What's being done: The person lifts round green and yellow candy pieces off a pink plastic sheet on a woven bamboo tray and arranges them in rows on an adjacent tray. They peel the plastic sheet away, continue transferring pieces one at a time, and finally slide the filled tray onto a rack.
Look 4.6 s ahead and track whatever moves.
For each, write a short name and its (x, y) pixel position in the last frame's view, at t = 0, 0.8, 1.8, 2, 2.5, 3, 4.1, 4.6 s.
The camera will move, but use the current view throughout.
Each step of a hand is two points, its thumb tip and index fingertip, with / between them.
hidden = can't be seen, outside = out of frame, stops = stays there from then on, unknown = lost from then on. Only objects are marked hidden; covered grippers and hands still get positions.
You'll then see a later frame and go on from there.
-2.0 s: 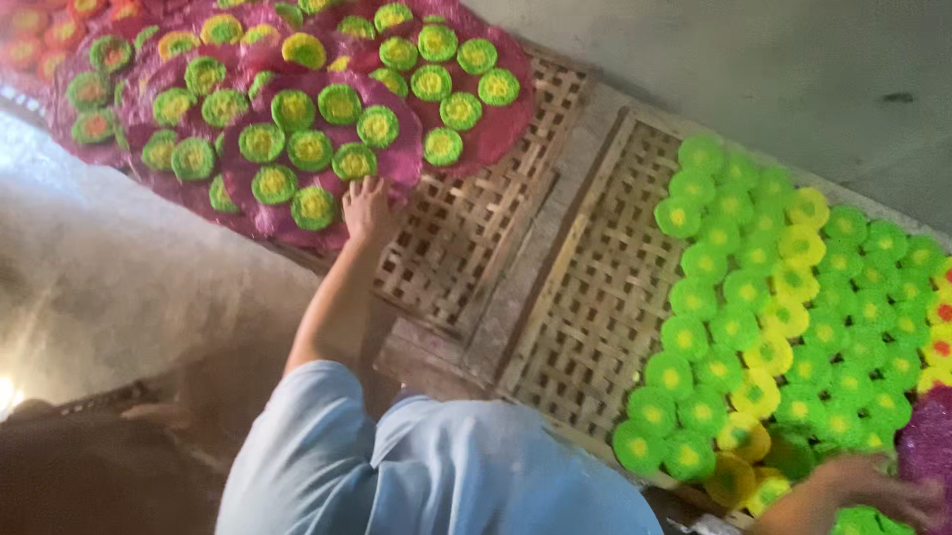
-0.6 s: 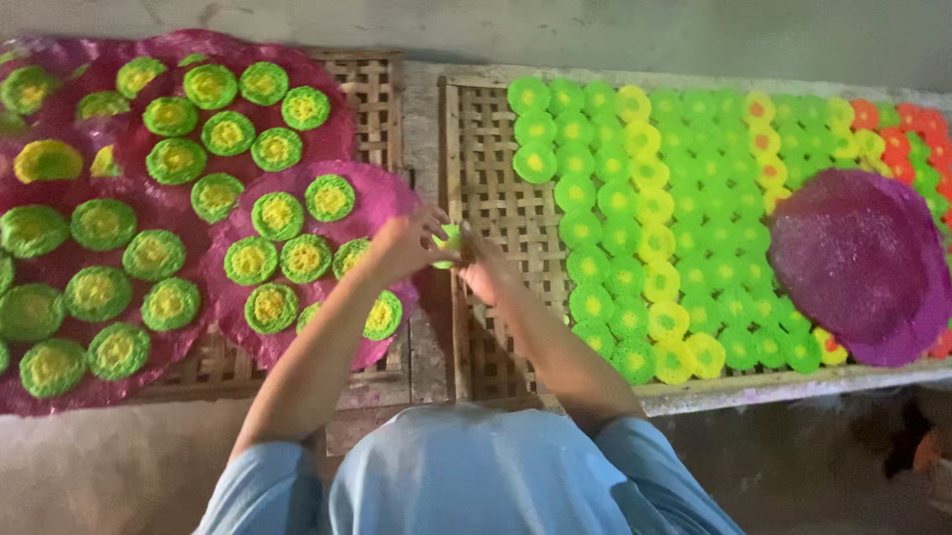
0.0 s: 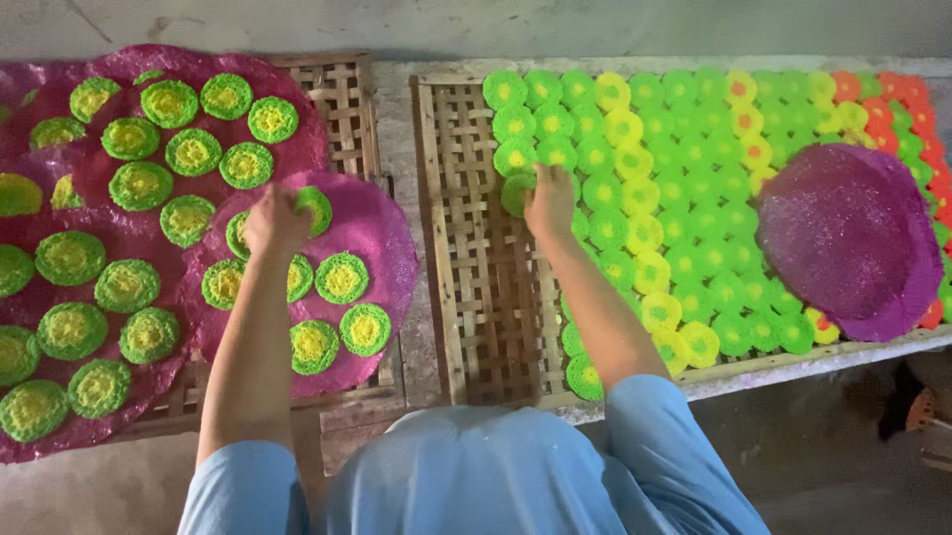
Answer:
green candy with yellow centre: (311, 210) (523, 233) stops
green candy with yellow centre: (342, 278) (343, 275) (535, 266) stops
green candy with yellow centre: (364, 328) (364, 328) (371, 326) (445, 337) (538, 306) stops
green candy with yellow centre: (295, 276) (295, 276) (295, 276) (295, 276) (288, 274) (341, 325) (548, 382) (548, 382)
green candy with yellow centre: (245, 233) (245, 233) (245, 233) (245, 233) (245, 233) (245, 233) (499, 378) (544, 352)
green candy with yellow centre: (256, 349) (256, 349) (256, 349) (256, 349) (256, 349) (256, 349) (256, 349) (257, 299)
left hand: (315, 206)/(293, 198) (347, 270)/(326, 254) (375, 328)/(365, 316) (429, 349)/(422, 324) (305, 269)/(261, 241) (355, 311)/(350, 297) (411, 379)/(414, 350) (240, 266)/(218, 253)
right hand: (524, 187)/(529, 161) (530, 223)/(535, 200) (532, 265)/(550, 246) (487, 318)/(483, 313) (546, 302)/(555, 281) (430, 344)/(419, 330) (506, 385)/(502, 374) (522, 360)/(539, 336)

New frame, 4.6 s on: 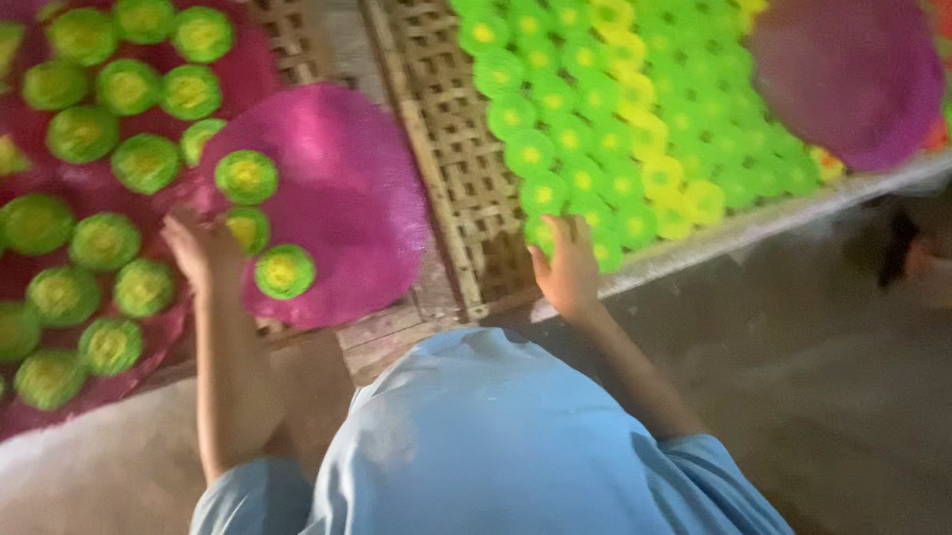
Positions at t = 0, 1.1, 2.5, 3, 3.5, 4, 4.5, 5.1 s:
bright pink round plastic sheet: (315, 205) (315, 205) (283, 148) (293, 164) (297, 160) outside (896, 36) (814, 67)
green candy with yellow centre: (547, 233) (558, 266) (558, 266) (558, 266) (558, 266) (558, 266) hidden hidden
green candy with yellow centre: (242, 230) outside outside stops
green candy with yellow centre: (245, 177) (249, 185) outside stops
green candy with yellow centre: (284, 272) (284, 272) (310, 226) (425, 37) (433, 4) stops
left hand: (217, 206)/(190, 197) (225, 180)/(196, 165) (265, 225)/(273, 220) (251, 238)/(258, 235) (274, 215)/(285, 210) (348, 180)/(342, 161) (278, 252)/(273, 242) (278, 142)/(251, 110)
right hand: (527, 247)/(540, 219) outside (336, 93)/(326, 89) (426, 26)/(420, 15) (389, 38)/(373, 15) (727, 10)/(722, 1) (910, 66)/(901, 70) (601, 104)/(620, 86)

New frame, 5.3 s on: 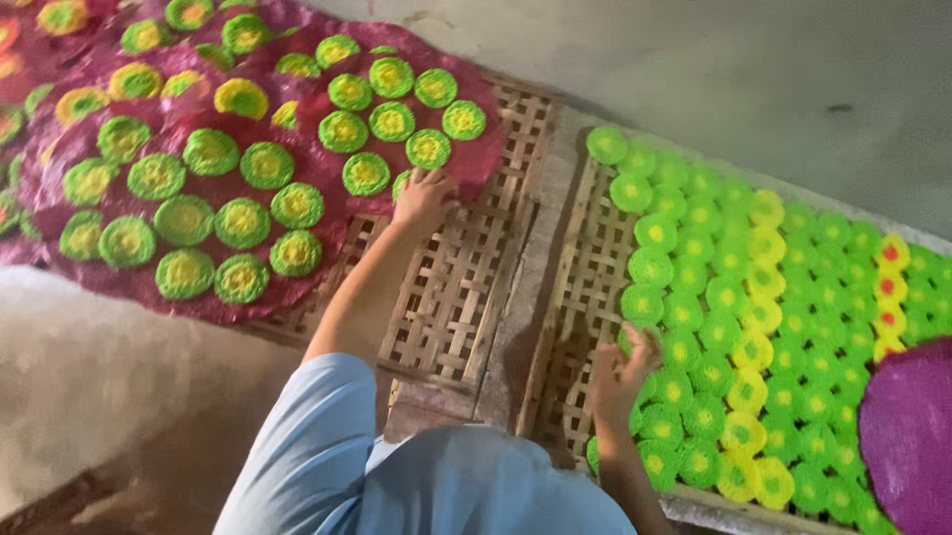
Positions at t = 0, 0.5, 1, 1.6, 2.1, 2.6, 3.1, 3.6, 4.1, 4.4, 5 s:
dark pink round plastic sheet: (408, 134) (433, 215) stops
green candy with yellow centre: (463, 120) (463, 120) (520, 182) (597, 176) stops
green candy with yellow centre: (434, 88) (434, 88) (434, 88) (434, 88) (561, 228) (618, 227) stops
green candy with yellow centre: (428, 149) (428, 149) (428, 149) (428, 149) (428, 149) (461, 226) (586, 215) (590, 206) (597, 210) stops
green candy with yellow centre: (391, 77) (391, 77) (391, 77) (391, 77) (391, 77) (391, 77) (391, 77) (434, 150) (582, 260) (604, 266) (614, 266)
green candy with yellow centre: (391, 122) (391, 122) (391, 122) (391, 122) (391, 122) (391, 122) (391, 122) (391, 122) (391, 122) (433, 199) (562, 255)
green candy with yellow centre: (408, 186) (408, 186) (408, 186) (408, 186) (408, 186) (408, 186) (408, 186) (408, 186) (408, 186) (408, 186) (448, 274)
left hand: (458, 203)/(457, 186) (486, 221)/(479, 208) (532, 195)/(522, 176) (461, 159)/(449, 137) (504, 230)/(501, 197) (461, 230)/(458, 213) (449, 164)/(427, 134) (438, 138)/(421, 133) (440, 200)/(436, 167) (435, 201)/(428, 174) (452, 282)/(457, 246)
right hand: (616, 347)/(628, 330) (586, 326)/(597, 309) (539, 206)/(539, 200) (605, 168)/(614, 151) (571, 219)/(571, 207) (611, 218)/(621, 197) (583, 213)/(590, 193) (563, 206)/(575, 183) (585, 255)/(589, 242) (613, 269)/(628, 250) (562, 259)/(567, 256)

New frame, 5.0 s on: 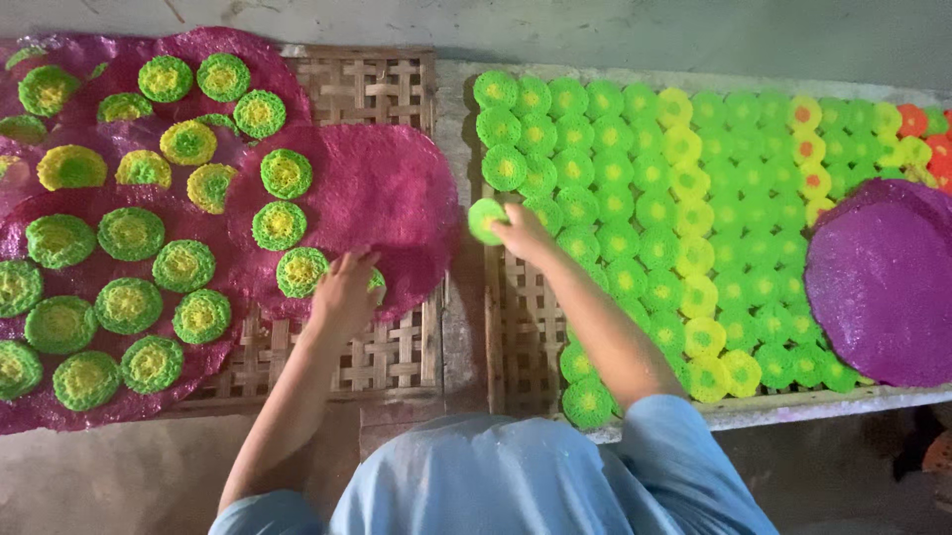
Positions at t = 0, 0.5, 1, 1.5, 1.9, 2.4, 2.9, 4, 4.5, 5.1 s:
dark pink round plastic sheet: (345, 220) (345, 220) (345, 220) (345, 220) (345, 220) (345, 220) (345, 220) (404, 269) (384, 270) (627, 292)
green candy with yellow centre: (369, 285) (364, 292) (524, 274) (537, 257) (540, 258) (540, 258) (540, 258) hidden hidden hidden
green candy with yellow centre: (278, 224) (278, 224) (278, 224) (288, 234) (437, 317) (542, 299) (544, 298) hidden hidden hidden
green candy with yellow centre: (302, 272) (302, 272) (302, 272) (302, 272) (302, 272) (315, 284) (505, 365) hidden (550, 340) hidden
green candy with yellow centre: (286, 172) (286, 172) (286, 172) (286, 172) (286, 172) (286, 172) (286, 172) (502, 303) (537, 389) (531, 388)
left hand: (383, 286)/(376, 248) (363, 290)/(355, 279) (300, 224)/(277, 195) (284, 221)/(272, 224) (409, 340)/(397, 291) (317, 271)/(301, 260) (382, 298)/(362, 267) (336, 272)/(333, 246) (307, 260)/(314, 240) (585, 373)/(592, 329)
right hand: (489, 224)/(495, 218) (504, 204)/(510, 176) (525, 276)/(521, 254) (530, 252)/(537, 232) (454, 309)/(447, 290) (545, 298)/(557, 275) (506, 358)/(500, 336) (499, 303)/(503, 285) (547, 388)/(553, 369) (667, 277)/(661, 258)

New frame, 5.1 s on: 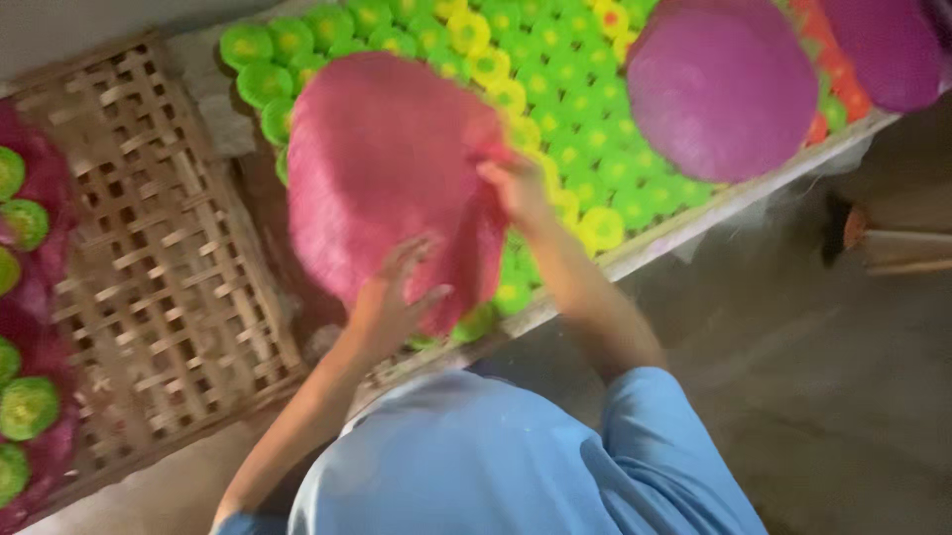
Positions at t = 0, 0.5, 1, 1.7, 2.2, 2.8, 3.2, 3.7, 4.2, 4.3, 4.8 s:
dark pink round plastic sheet: (399, 190) (728, 73) (699, 97) stops
green candy with yellow centre: hidden hidden (32, 395) (241, 278) (334, 205) (318, 205) stops
green candy with yellow centre: hidden hidden outside outside (72, 370) (223, 304) (346, 249) stops
green candy with yellow centre: hidden hidden outside outside outside outside outside (176, 336) (376, 285) (373, 285) (365, 287)
green candy with yellow centre: hidden hidden hidden outside outside outside outside outside outside outside (241, 390)
left hand: (432, 289)/(422, 245) (238, 332)/(222, 316) (29, 387)/outside (104, 348)/(100, 328) outside (132, 355)/(99, 312) outside (149, 382)/(134, 353) (14, 479)/outside (13, 482)/outside (209, 440)/(206, 405)
right hand: (490, 166)/(480, 150) (760, 97)/(760, 109) (512, 147)/(527, 117) (245, 271)/(249, 261) (348, 201)/(337, 176) (241, 289)/(240, 288) (365, 245)/(362, 223) (296, 312)/(287, 300) (384, 283)/(386, 262) (382, 281)/(382, 257) (309, 361)/(298, 359)

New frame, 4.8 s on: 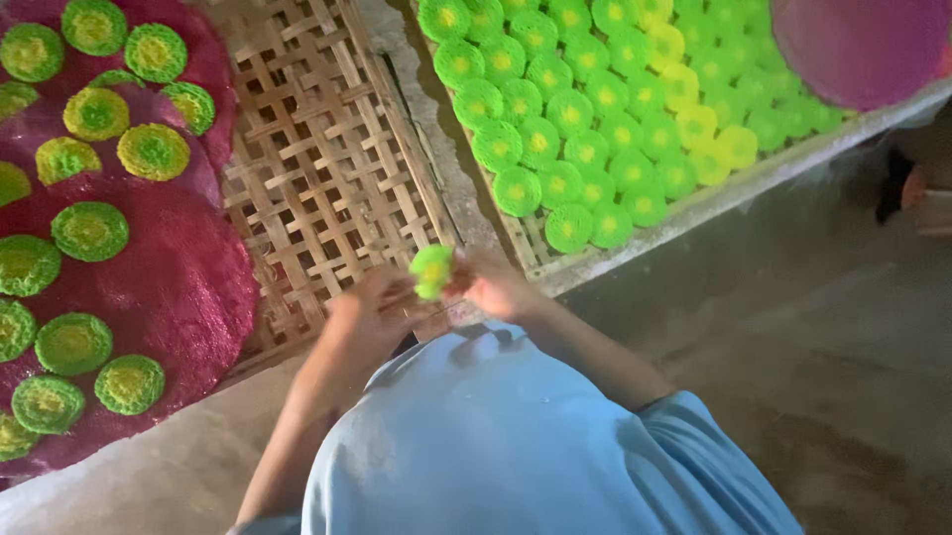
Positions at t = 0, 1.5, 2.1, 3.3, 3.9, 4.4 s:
dark pink round plastic sheet: (860, 42) (860, 42) (814, 13) outside outside outside
woven bamboo tray with candy rows: (707, 67) (732, 44) outside (790, 4) (783, 44) (765, 35)
left hand: (405, 314)/(396, 283) (654, 230)/(657, 210) (716, 173)/(723, 156) (790, 133)/(787, 123) (671, 171)/(657, 168) (672, 157)/(671, 154)
right hand: (461, 259)/(443, 259) (875, 77)/(910, 70) (873, 36)/(880, 39) outside (919, 84)/(898, 83) (783, 157)/(757, 129)

